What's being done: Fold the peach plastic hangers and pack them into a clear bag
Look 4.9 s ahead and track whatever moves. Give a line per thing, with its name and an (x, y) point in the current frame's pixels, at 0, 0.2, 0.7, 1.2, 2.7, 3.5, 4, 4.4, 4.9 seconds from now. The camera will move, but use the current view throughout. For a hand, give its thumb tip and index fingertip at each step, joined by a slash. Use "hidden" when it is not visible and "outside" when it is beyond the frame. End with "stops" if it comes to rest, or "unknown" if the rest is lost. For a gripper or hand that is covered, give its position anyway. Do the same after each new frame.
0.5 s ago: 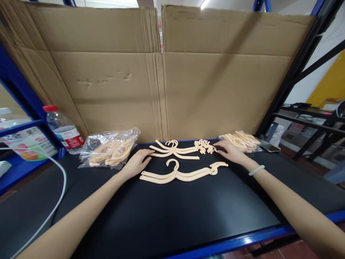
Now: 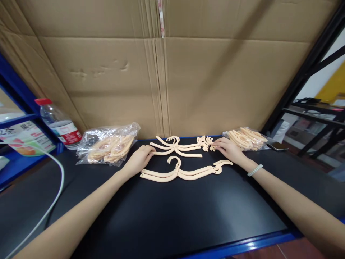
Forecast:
peach plastic hanger body: (175, 149) (174, 146) (168, 135) (170, 150) (177, 160) (177, 154) (172, 146) (177, 169) (178, 168)
peach hanger end piece: (213, 146) (217, 142) (220, 141) (215, 139) (215, 154) (220, 151) (219, 148) (225, 158) (222, 161)
left hand: (155, 152)/(155, 154) (153, 151)/(154, 153) (151, 152)/(151, 153) (149, 161)/(153, 160) (151, 164)/(156, 165) (152, 167)/(159, 164) (148, 163)/(152, 160) (145, 171)/(152, 175) (152, 175)/(154, 180)
right hand: (216, 146)/(211, 146) (219, 141)/(215, 140) (222, 139)/(218, 137) (212, 150)/(211, 147) (206, 162)/(211, 162) (208, 157)/(213, 158) (216, 147)/(215, 150) (223, 157)/(223, 158) (220, 168)/(223, 167)

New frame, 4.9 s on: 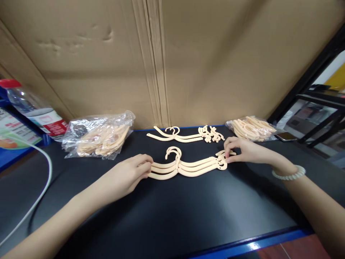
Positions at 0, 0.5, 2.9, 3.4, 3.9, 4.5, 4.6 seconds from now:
peach plastic hanger body: (178, 162) (177, 154) stops
peach hanger end piece: (226, 154) (222, 150) stops
left hand: (148, 171)/(152, 175) (148, 163)/(152, 165) (154, 173)/(159, 161) (153, 169)/(158, 160) (142, 143)/(146, 140) (147, 141)/(153, 135) (146, 141)/(154, 136)
right hand: (224, 162)/(227, 160) (221, 155)/(224, 155) unknown

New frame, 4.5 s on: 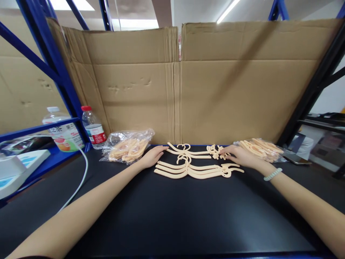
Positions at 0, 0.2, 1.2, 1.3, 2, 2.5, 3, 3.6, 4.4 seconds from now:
peach plastic hanger body: (184, 153) (184, 153) (184, 153) (184, 153) (182, 142) (182, 137) (186, 151) stops
peach hanger end piece: (222, 153) (222, 153) (222, 153) (223, 153) (226, 144) (224, 144) (227, 148) (224, 150) (223, 152)
left hand: (163, 152)/(168, 148) (162, 152)/(168, 148) (165, 152)/(167, 152) (165, 152)/(167, 152) (164, 149)/(164, 150) (164, 154)/(164, 149) (164, 161)/(168, 159) stops
right hand: (225, 155)/(219, 154) (225, 156)/(218, 156) (226, 156)/(218, 156) (226, 156)/(219, 156) (230, 141)/(227, 140) (227, 141)/(226, 143) (219, 151)/(219, 152) (218, 153)/(222, 160) (219, 154)/(220, 157)

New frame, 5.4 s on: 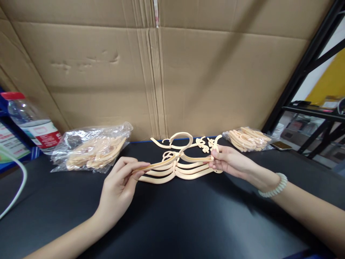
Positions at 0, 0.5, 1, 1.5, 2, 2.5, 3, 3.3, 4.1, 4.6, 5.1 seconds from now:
peach plastic hanger body: (180, 153) (175, 146) (167, 154) (174, 165) (176, 164) stops
peach hanger end piece: (215, 147) (217, 145) (216, 148) (219, 161) (220, 158) stops
left hand: (140, 168)/(149, 165) (149, 172)/(152, 168) (141, 170)/(139, 170) (137, 182)/(137, 187) (141, 180)/(142, 188) (140, 178)/(146, 179) (156, 206)/(172, 205) (155, 201)/(168, 202) (159, 210)/(172, 211) stops
right hand: (207, 153)/(213, 154) (208, 149)/(212, 151) (219, 144)/(214, 145) (224, 167)/(221, 166) (223, 167)/(223, 168) (223, 164)/(221, 164) (201, 179)/(202, 183) (199, 178)/(199, 183) (197, 192)/(194, 194) stops

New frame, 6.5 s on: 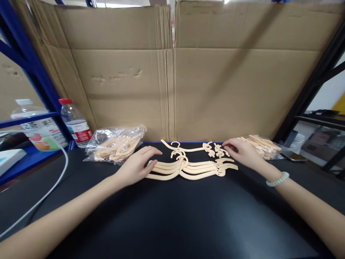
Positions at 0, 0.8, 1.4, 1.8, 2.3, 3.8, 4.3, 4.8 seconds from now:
peach plastic hanger body: (178, 148) (179, 148) (177, 131) (176, 153) (177, 161) (173, 164) (172, 161) (170, 155)
peach hanger end piece: (223, 152) (224, 151) (224, 141) (220, 139) (222, 154) (213, 155) (213, 153) (216, 151)
left hand: (156, 160)/(162, 156) (174, 148)/(174, 145) (165, 134)/(166, 134) (162, 160)/(162, 159) (162, 171)/(166, 166) stops
right hand: (226, 147)/(223, 148) (225, 151)/(226, 155) (229, 147)/(232, 150) (219, 147)/(222, 150) (212, 157)/(215, 156) (209, 163)/(211, 167) (208, 162)/(211, 165) (207, 160)/(211, 163)

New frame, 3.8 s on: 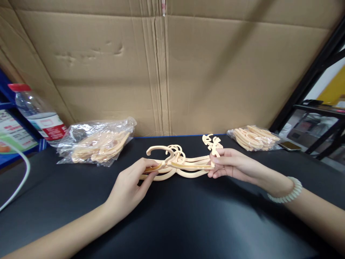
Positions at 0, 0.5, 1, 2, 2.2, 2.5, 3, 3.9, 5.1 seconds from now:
peach plastic hanger body: (168, 163) (167, 160) (164, 153) (169, 158) (177, 166) (178, 168) (179, 170) (177, 166) (177, 166)
peach hanger end piece: (215, 150) (215, 149) (219, 146) (225, 147) (228, 158) (227, 162) (226, 164) (227, 160) (227, 160)
left hand: (155, 171)/(158, 167) (155, 171)/(158, 167) (155, 170)/(157, 165) (156, 170)/(160, 167) (159, 180)/(164, 179) (159, 184)/(164, 185) (158, 184)/(164, 184) (170, 215)/(172, 170) (172, 197)/(170, 164)
right hand: (211, 160)/(213, 164) (211, 160)/(213, 162) (210, 157)/(213, 159) (227, 145)/(226, 145) (229, 158)/(231, 158) (228, 165)/(228, 165) (223, 161)/(219, 157) (200, 182)/(196, 158) (199, 172)/(197, 152)

